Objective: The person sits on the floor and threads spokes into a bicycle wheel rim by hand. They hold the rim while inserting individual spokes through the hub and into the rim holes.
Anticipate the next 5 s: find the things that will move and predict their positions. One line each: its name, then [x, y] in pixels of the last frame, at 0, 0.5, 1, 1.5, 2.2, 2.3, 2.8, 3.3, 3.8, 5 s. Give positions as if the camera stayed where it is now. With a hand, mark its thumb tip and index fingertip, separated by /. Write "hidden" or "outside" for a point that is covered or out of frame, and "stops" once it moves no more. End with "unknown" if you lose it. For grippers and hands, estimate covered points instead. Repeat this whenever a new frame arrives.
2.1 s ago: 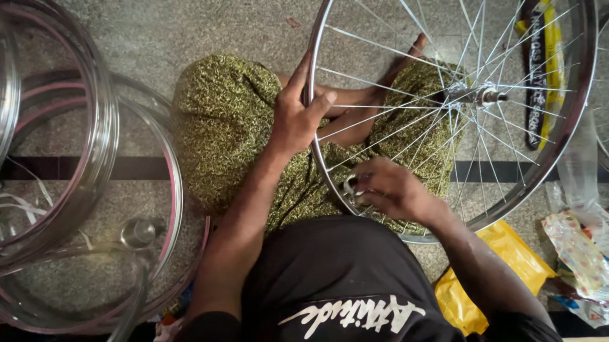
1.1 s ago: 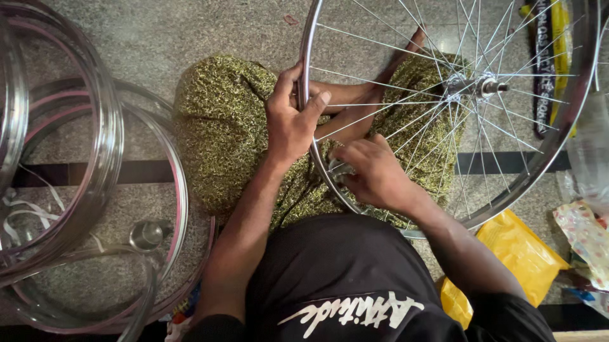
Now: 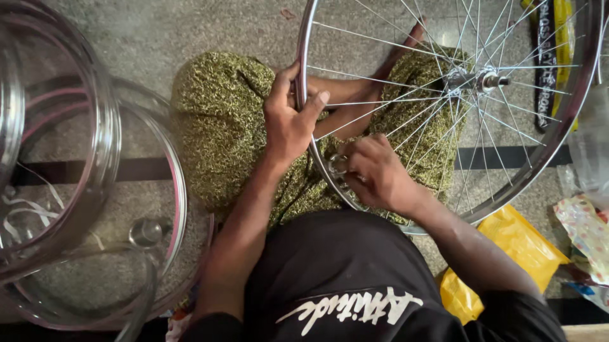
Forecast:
spoked bicycle wheel: [458, 83] [456, 82] [457, 81] [458, 83] [470, 81] [467, 83] [473, 77] [473, 81] [472, 84] [467, 88]
round metal spoke wrench: [339, 165] [344, 165] [349, 165] [339, 167] [342, 170] [346, 178] [325, 157] [327, 165] [330, 174] [334, 180]
left hand: [323, 93]/[306, 66] [326, 98]/[304, 65] [325, 99]/[305, 69] [324, 100]/[304, 70] [324, 98]/[301, 61] [318, 88]/[292, 48] [311, 82]/[290, 43] [310, 72]/[292, 23] [318, 24]/outside outside
right hand: [347, 177]/[343, 169] [342, 171]/[347, 163] [354, 160]/[356, 157] [344, 169]/[336, 159] [354, 187]/[345, 176] [352, 191]/[350, 183] [325, 157]/[325, 148] [341, 183]/[327, 160] [341, 169]/[341, 167] [341, 176]/[342, 171]

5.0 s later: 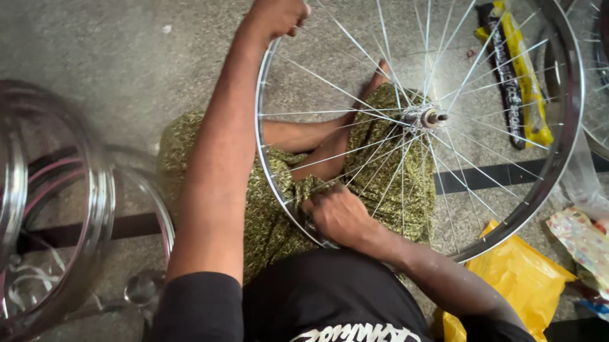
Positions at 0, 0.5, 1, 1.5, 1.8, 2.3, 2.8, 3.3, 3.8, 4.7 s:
spoked bicycle wheel: [420, 118] [410, 113] [409, 115] [414, 116] [414, 117] [410, 118] [412, 120] [411, 123] [412, 120] [402, 129]
left hand: [308, 10]/[302, 18] [291, 10]/[286, 22] [290, 14]/[285, 19] [292, 21]/[291, 8] [289, 18]/[292, 10] [298, 21]/[297, 14] [297, 19]/[293, 9] [314, 14]/[309, 0] [326, 21]/[321, 1] [282, 129]/[259, 102]

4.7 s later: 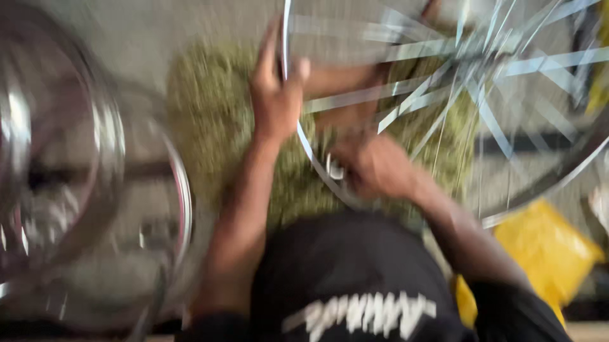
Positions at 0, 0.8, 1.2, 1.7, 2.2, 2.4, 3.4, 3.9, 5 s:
spoked bicycle wheel: [462, 65] [455, 62] [454, 63] [451, 65] [456, 62] [452, 62] [457, 61] [454, 54] [459, 59]
round metal spoke wrench: [336, 166] [324, 176] [323, 172] [323, 174] [324, 173] [326, 174] [335, 179] stops
left hand: [306, 63]/[279, 25] [291, 67]/[264, 21] [292, 65]/[265, 18] [294, 68]/[263, 16] [294, 68]/[265, 14] [291, 69]/[262, 17] [301, 68]/[273, 18] [298, 68]/[267, 11] [305, 69]/[273, 9]
right hand: [346, 177]/[334, 153] [334, 179]/[319, 158] [334, 183]/[322, 165] [335, 181]/[322, 161] [334, 170]/[322, 156] [338, 186]/[323, 167] [342, 171]/[333, 159] [337, 170]/[331, 156] [346, 179]/[332, 160]

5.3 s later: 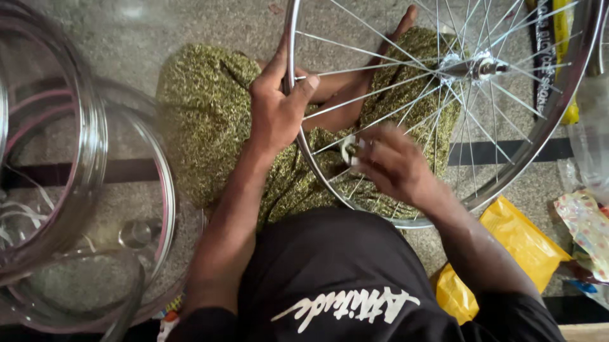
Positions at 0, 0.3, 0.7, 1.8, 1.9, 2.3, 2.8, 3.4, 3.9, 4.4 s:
round metal spoke wrench: [352, 150] [322, 154] [329, 166] [331, 170] [334, 162] [341, 167] [335, 169] [331, 166] [339, 163] [328, 150]
left hand: [314, 77]/[290, 29] [306, 72]/[274, 21] [308, 73]/[285, 20] [311, 79]/[286, 28] [314, 80]/[286, 29] [315, 81]/[285, 26] [314, 81]/[287, 27] [310, 84]/[282, 29] [313, 85]/[286, 33] [312, 81]/[279, 39]
right hand: [353, 167]/[356, 158] [323, 155]/[323, 145] [339, 156]/[332, 145] [344, 165]/[333, 152] [346, 176]/[335, 160] [350, 173]/[344, 164] [337, 165]/[335, 152] [344, 173]/[342, 158] [343, 168]/[344, 161] [333, 166]/[333, 155]

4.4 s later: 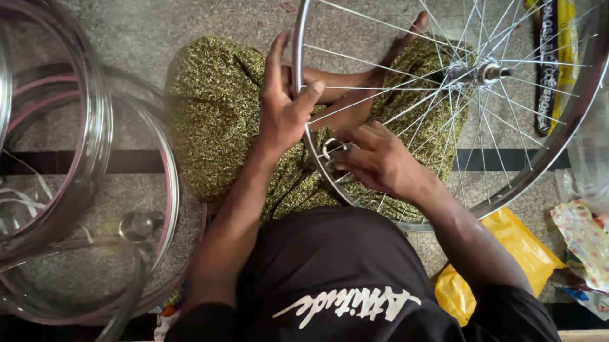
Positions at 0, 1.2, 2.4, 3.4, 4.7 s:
round metal spoke wrench: [333, 150] [339, 160] [340, 169] [332, 159] [327, 160]
left hand: [319, 82]/[288, 40] [333, 91]/[303, 36] [317, 63]/[297, 11] [313, 87]/[295, 43] [315, 87]/[294, 42]
right hand: [337, 167]/[338, 156] [350, 171]/[349, 152] [344, 177]/[339, 164] [340, 169]/[334, 159] [339, 161]/[328, 144]

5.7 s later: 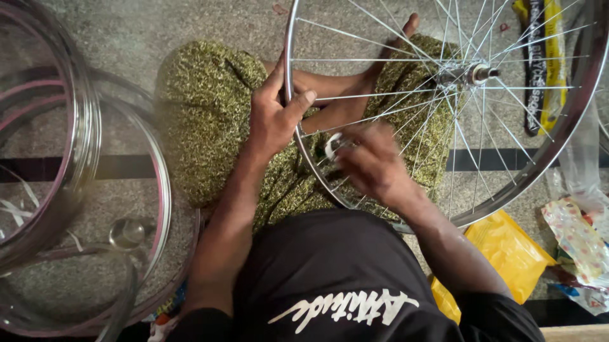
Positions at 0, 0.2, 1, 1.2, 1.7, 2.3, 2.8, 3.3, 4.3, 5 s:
round metal spoke wrench: [336, 146] [326, 137] [325, 168] [330, 165] [341, 172] [337, 166] [345, 166] [335, 173] [330, 166] [325, 165]
left hand: [313, 91]/[288, 43] [312, 96]/[285, 49] [315, 98]/[288, 51] [314, 108]/[285, 65] [322, 110]/[289, 65] [320, 108]/[289, 63] [323, 107]/[292, 61] [314, 62]/[292, 13] [314, 92]/[292, 48] [311, 92]/[289, 49]
right hand: [340, 157]/[341, 150] [337, 143]/[331, 134] [330, 161]/[330, 147] [337, 177]/[333, 161] [348, 176]/[342, 159] [345, 179]/[341, 163] [349, 173]/[338, 153] [340, 184]/[337, 166] [338, 172]/[330, 155] [336, 165]/[327, 147]

